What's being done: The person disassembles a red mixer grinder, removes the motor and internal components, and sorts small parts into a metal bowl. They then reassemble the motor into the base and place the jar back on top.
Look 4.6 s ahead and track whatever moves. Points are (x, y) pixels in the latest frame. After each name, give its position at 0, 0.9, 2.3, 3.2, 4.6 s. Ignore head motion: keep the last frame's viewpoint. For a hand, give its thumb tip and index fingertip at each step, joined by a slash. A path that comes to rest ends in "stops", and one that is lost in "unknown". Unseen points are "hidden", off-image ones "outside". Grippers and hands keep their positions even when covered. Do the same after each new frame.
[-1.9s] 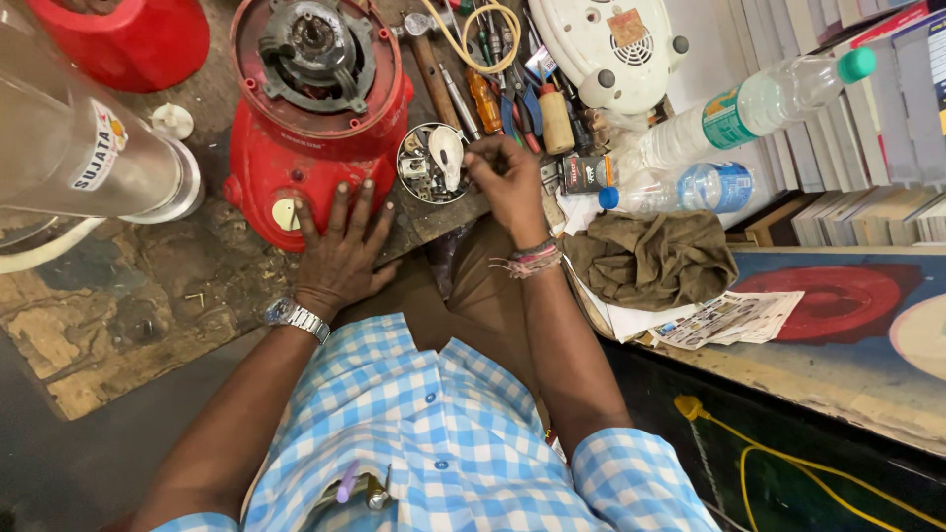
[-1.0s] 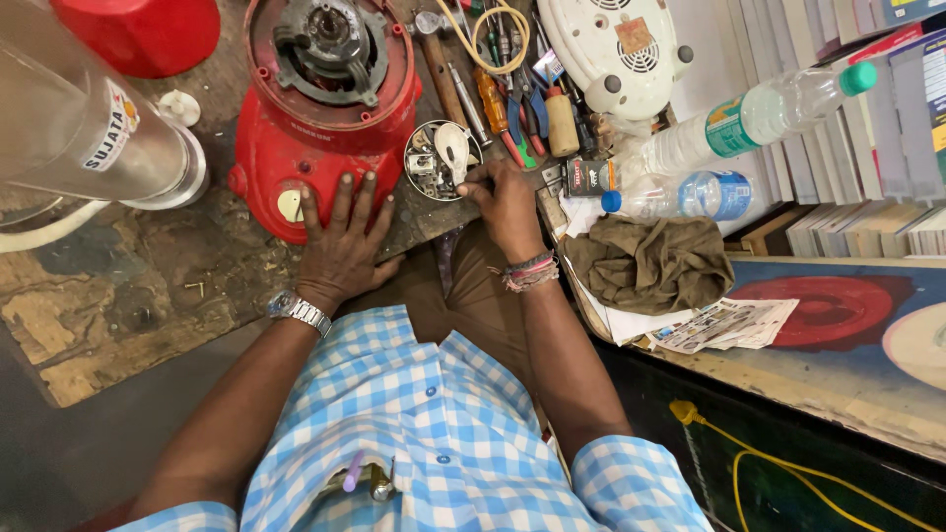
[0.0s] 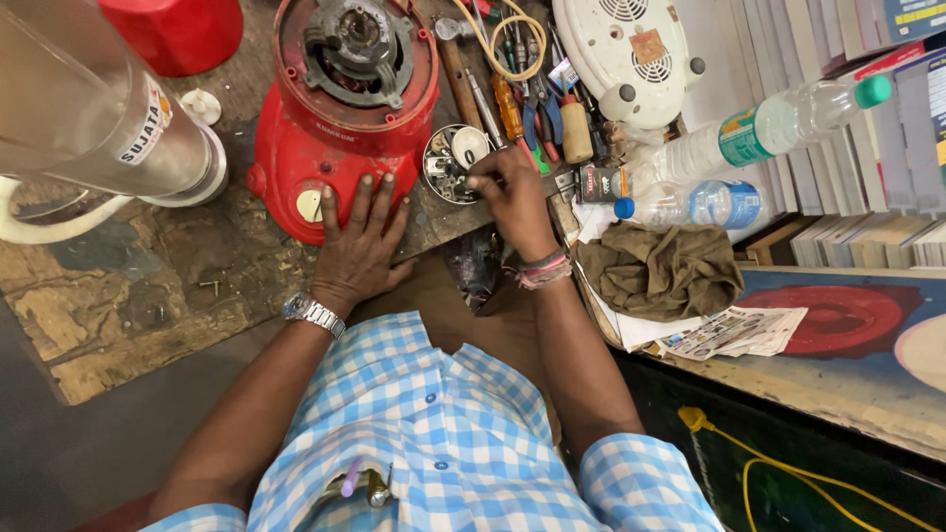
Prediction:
screw with white washer: hidden (446, 168) (423, 145) (384, 129) (375, 140)
left hand: (414, 262)/(405, 200) (418, 261)/(407, 205) (409, 139)/(405, 146) (363, 129)/(368, 128) (357, 136)/(350, 129)
right hand: (473, 179)/(478, 172) (451, 178)/(455, 168) (427, 152)/(426, 139) (437, 134)/(414, 151) (447, 115)/(408, 123)

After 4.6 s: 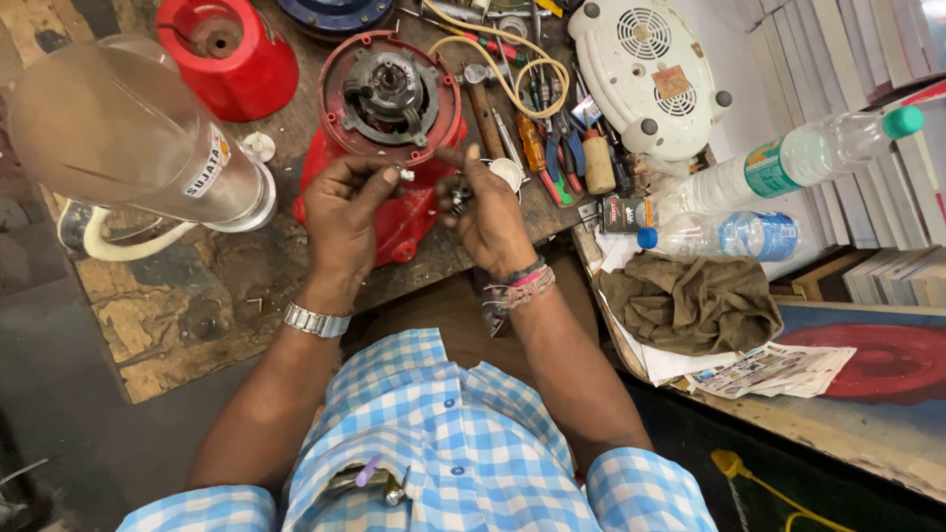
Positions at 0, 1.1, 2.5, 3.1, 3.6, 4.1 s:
white plastic knob: (506, 174) (506, 174) (546, 134) (554, 148) stops
screw with white washer: (406, 174) hidden hidden (359, 170) (362, 166) (366, 164)
left hand: (390, 171)/(384, 165) (325, 192)/(365, 184) (371, 178)/(346, 211) (353, 171)/(338, 207) (355, 168)/(341, 203) (362, 165)/(344, 199)
right hand: (473, 151)/(439, 159) (380, 208)/(371, 200) (528, 173)/(542, 124) (502, 215)/(507, 204) (507, 217)/(507, 204) (491, 222)/(490, 212)

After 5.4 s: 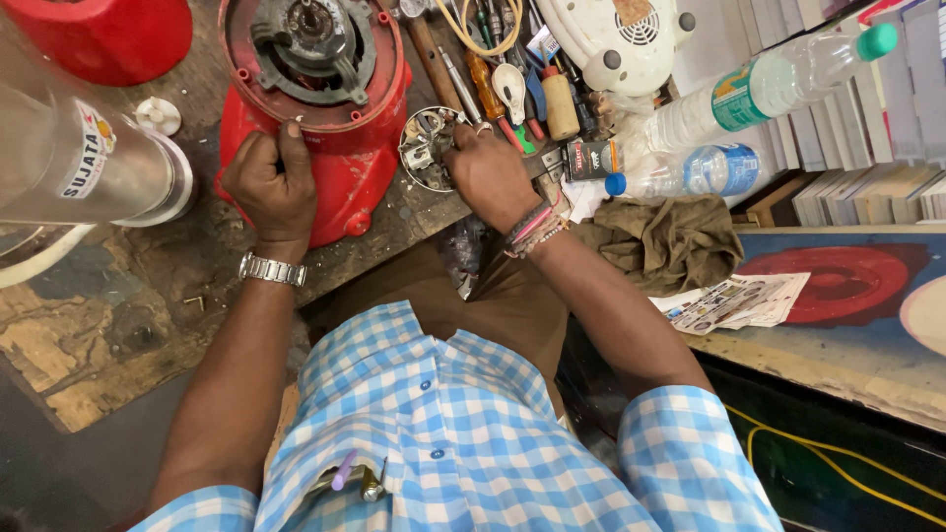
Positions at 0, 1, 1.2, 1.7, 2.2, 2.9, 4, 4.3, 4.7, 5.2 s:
grey metal mixer motor: (312, 38) (312, 38) (312, 38) (312, 38) (312, 38) (312, 38) (301, 27) stops
screw with white washer: (297, 118) (301, 118) (299, 118) (298, 118) (298, 117) (300, 112) (254, 66) (250, 62) (260, 66) (256, 67)
left hand: (292, 122)/(279, 164) (295, 121)/(281, 163) (295, 120)/(281, 162) (294, 119)/(282, 161) (292, 120)/(280, 161) (300, 117)/(297, 135) (251, 62)/(255, 75) (251, 60)/(249, 69) (254, 67)/(247, 63) (252, 70)/(239, 58)
right hand: (457, 167)/(455, 165) (461, 166)/(453, 157) (462, 162)/(453, 156) (461, 165)/(449, 156) (461, 166)/(447, 158) (444, 138)/(455, 111) (313, 71)/outside (320, 65)/outside (322, 67)/outside (320, 58)/outside

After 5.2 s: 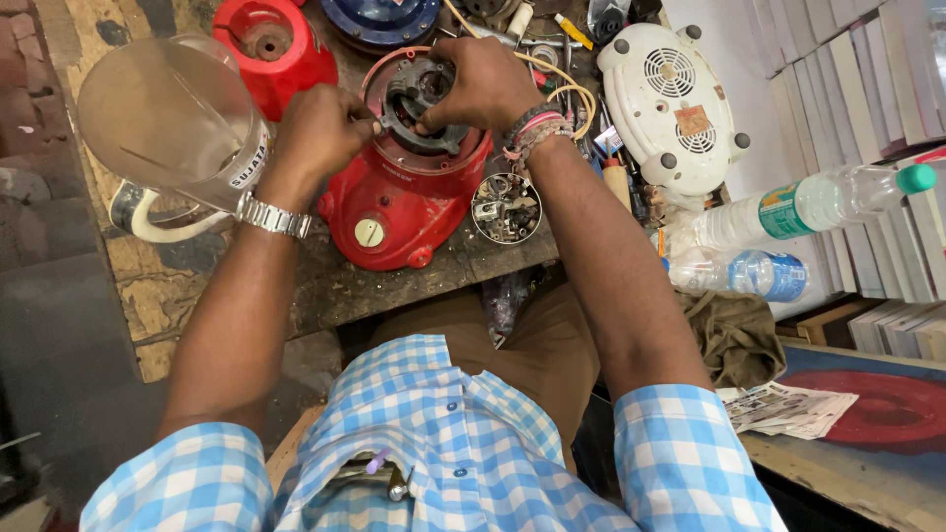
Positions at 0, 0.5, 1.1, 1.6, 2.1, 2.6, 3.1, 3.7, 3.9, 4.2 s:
left hand: (373, 129)/(366, 119) (374, 129)/(370, 123) (374, 129)/(366, 119) (370, 133)/(371, 118) (376, 143)/(365, 114) (382, 144)/(377, 125) (387, 135)/(378, 113) (340, 122)/(359, 127) (317, 119)/(343, 121) (381, 180)/(382, 192)
right hand: (428, 128)/(435, 56) (426, 130)/(435, 57) (422, 131)/(432, 57) (424, 129)/(431, 55) (423, 140)/(427, 62) (438, 116)/(455, 46) (473, 167)/(460, 156) (573, 124)/(543, 115) (571, 145)/(552, 108) (549, 176)/(540, 153)

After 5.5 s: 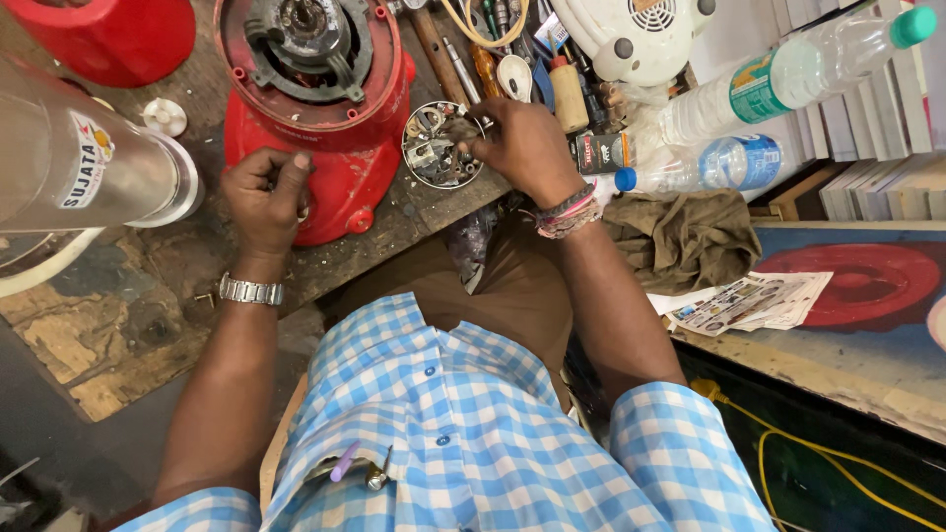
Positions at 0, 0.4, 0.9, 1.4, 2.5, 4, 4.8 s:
left hand: (307, 156)/(305, 177) (312, 155)/(310, 175) (314, 154)/(312, 175) (313, 153)/(311, 173) (315, 149)/(312, 170) (422, 197)/(409, 177) (389, 163)/(400, 165)
right hand: (464, 147)/(473, 116) (442, 165)/(417, 144) (467, 163)/(449, 130) (438, 153)/(437, 124) (446, 134)/(446, 118) (432, 135)/(445, 81) (460, 129)/(449, 100)

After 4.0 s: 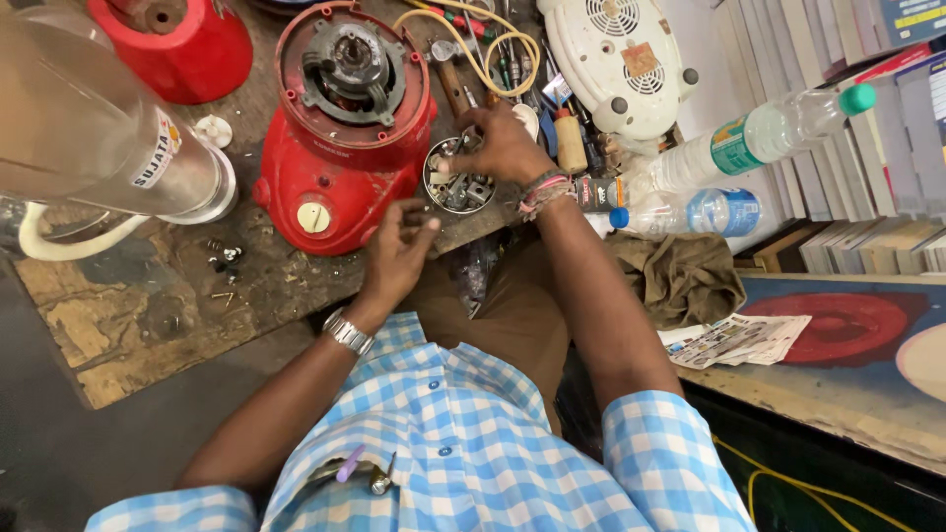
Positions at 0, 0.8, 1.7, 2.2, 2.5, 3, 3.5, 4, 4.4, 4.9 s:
bunch of small metal fittings: hidden (463, 158) (405, 250) (408, 248) (409, 236) (404, 242) (406, 241) (391, 235) (385, 207) (391, 194)
small flat metal bracket: hidden hidden hidden hidden hidden hidden hidden (470, 149) (456, 153) (436, 159)
left hand: (433, 225)/(423, 207) (406, 193)/(416, 196) (387, 218)/(407, 226) (389, 214)/(415, 223) (382, 199)/(419, 206) (399, 205)/(417, 214) (404, 205)/(425, 214) (377, 191)/(412, 200) (366, 168)/(405, 166) (380, 166)/(411, 166)
right hand: (446, 172)/(462, 127) (473, 166)/(465, 141) (443, 234)/(426, 213) (454, 194)/(440, 171) (461, 180)/(448, 161) (474, 206)/(450, 169) (467, 202)/(446, 172) (477, 167)/(463, 139) (424, 192)/(409, 174) (414, 217)/(389, 201)

